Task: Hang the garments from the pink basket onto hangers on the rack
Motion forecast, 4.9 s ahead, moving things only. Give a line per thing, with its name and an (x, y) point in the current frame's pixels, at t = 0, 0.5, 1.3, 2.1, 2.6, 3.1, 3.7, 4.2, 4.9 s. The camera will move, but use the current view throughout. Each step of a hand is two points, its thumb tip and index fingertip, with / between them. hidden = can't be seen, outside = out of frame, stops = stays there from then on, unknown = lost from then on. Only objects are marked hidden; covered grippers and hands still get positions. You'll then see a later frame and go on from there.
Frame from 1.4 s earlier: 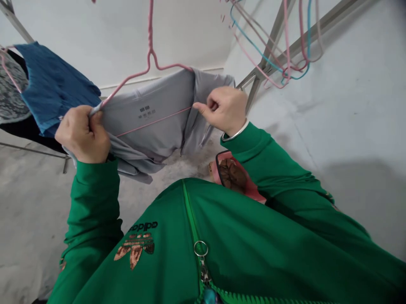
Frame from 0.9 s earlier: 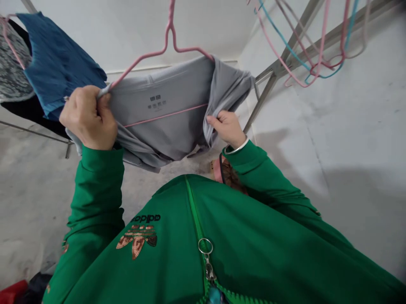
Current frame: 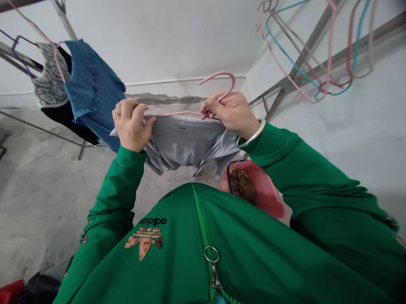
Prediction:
light gray shirt: (183, 144) (196, 147) (200, 139) (196, 139) (204, 143) (208, 138) (208, 143) (204, 142) (197, 134)
pink wire hanger: (204, 114) (210, 119) (211, 118) (211, 106) (221, 105) (222, 104) (213, 108) (208, 104) (199, 97)
left hand: (155, 118)/(145, 116) (161, 118)/(157, 122) (206, 144)/(202, 145) (193, 136)/(192, 137) (174, 117)/(170, 119) (187, 114)/(184, 118) (220, 145)/(220, 147) (221, 181)/(228, 180) (229, 169)/(231, 159)
right hand: (202, 98)/(203, 114) (203, 103)/(205, 117) (199, 104)/(207, 112) (207, 87)/(210, 103) (213, 87)/(216, 101) (210, 86)/(216, 100) (202, 98)/(209, 106) (194, 89)/(202, 96) (191, 84)/(195, 94)

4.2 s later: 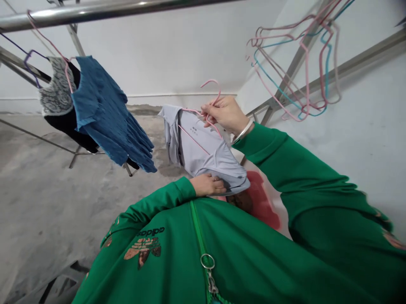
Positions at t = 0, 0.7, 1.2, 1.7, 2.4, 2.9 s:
light gray shirt: (203, 152) (196, 144) (196, 145) (191, 150) (141, 133) (122, 129)
pink wire hanger: (207, 117) (198, 111) (197, 110) (177, 103) (100, 58) (105, 65)
left hand: (219, 190)/(226, 190) (227, 178)/(228, 168) (225, 184)/(228, 181) (176, 187)/(177, 186) (152, 196)/(154, 196) (149, 198)/(149, 199)
right hand: (195, 104)/(201, 111) (191, 100)/(195, 108) (189, 99)/(195, 106) (165, 91)/(172, 100) (82, 40)/(91, 47) (92, 51)/(99, 56)

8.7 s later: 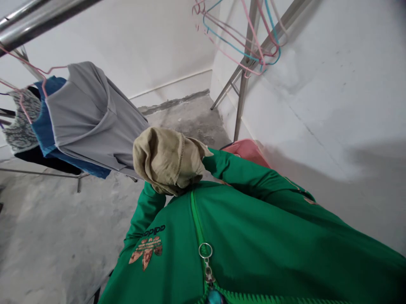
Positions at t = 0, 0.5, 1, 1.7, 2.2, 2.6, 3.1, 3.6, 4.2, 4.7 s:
olive khaki shirt: hidden (170, 157) (173, 154) (162, 153) (184, 154) (180, 154) (171, 171) (174, 164) (183, 154) (182, 154)
light pink wire hanger: (252, 30) (252, 30) (252, 30) (252, 30) (252, 30) (252, 30) outside (220, 44) (182, 133) (187, 119)

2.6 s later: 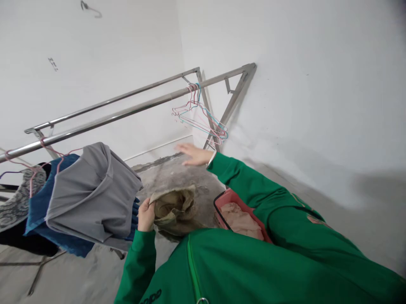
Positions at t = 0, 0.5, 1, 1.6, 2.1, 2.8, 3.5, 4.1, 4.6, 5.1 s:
olive khaki shirt: (174, 213) (167, 234) (169, 225) (178, 212) (177, 212) (165, 227) (181, 220) (175, 220) (174, 223) (178, 217)
light pink wire hanger: (195, 108) (196, 108) (192, 135) (175, 191) (178, 180) (200, 209) (184, 208) (176, 191) (163, 201) (162, 207)
left hand: (156, 198)/(157, 198) (155, 209)/(156, 211) (150, 205)/(152, 209) (166, 200)/(170, 198) (149, 212)/(155, 205) (147, 212)/(150, 208) (171, 211)/(175, 207) (163, 199)/(164, 202) (153, 210)/(153, 208) (158, 208)/(160, 208)
right hand: (183, 163)/(175, 153) (199, 129)/(197, 128) (196, 159)/(196, 157) (181, 199)/(179, 200) (183, 186)/(181, 189) (204, 208)/(201, 211) (181, 206)/(181, 211) (187, 208)/(189, 201) (200, 199)/(199, 184) (203, 198)/(196, 182)

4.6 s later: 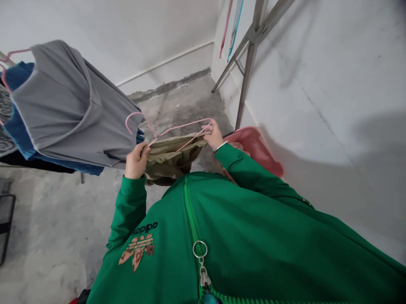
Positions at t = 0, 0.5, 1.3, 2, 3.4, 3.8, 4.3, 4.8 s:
olive khaki shirt: (173, 159) (177, 154) (170, 150) (173, 150) (179, 143) (179, 147) (179, 146) (171, 142)
light pink wire hanger: (159, 139) (157, 146) (152, 142) (158, 145) (180, 116) (170, 126) (166, 122) (159, 116)
left hand: (148, 148)/(149, 145) (153, 147)/(157, 146) (148, 145)/(150, 145) (155, 146)/(159, 141) (125, 148)/(128, 143) (153, 139)/(154, 132) (146, 135)/(148, 132) (140, 132)/(142, 130)
right hand: (203, 137)/(206, 120) (207, 137)/(202, 117) (208, 135)/(202, 130) (188, 137)/(185, 137) (211, 117)/(207, 119) (202, 122)/(199, 123) (206, 123)/(206, 120) (192, 143)/(193, 139)

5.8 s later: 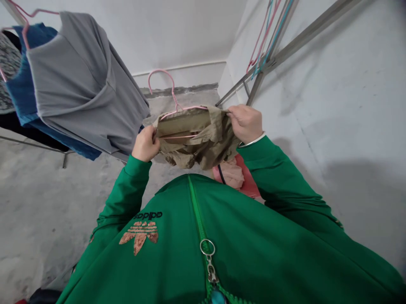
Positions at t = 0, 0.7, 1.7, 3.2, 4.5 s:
olive khaki shirt: (193, 138) (194, 128) (200, 150) (195, 133) (175, 126)
light pink wire hanger: (179, 111) (187, 95) (183, 109) (184, 86) (130, 13)
left hand: (155, 139)/(156, 137) (136, 121)/(139, 121) (131, 137)/(134, 133) (115, 122)/(102, 103) (134, 152)/(138, 151)
right hand: (228, 113)/(225, 115) (243, 103)/(237, 104) (249, 119)/(246, 123) (257, 102)/(252, 103) (208, 68)/(208, 69)

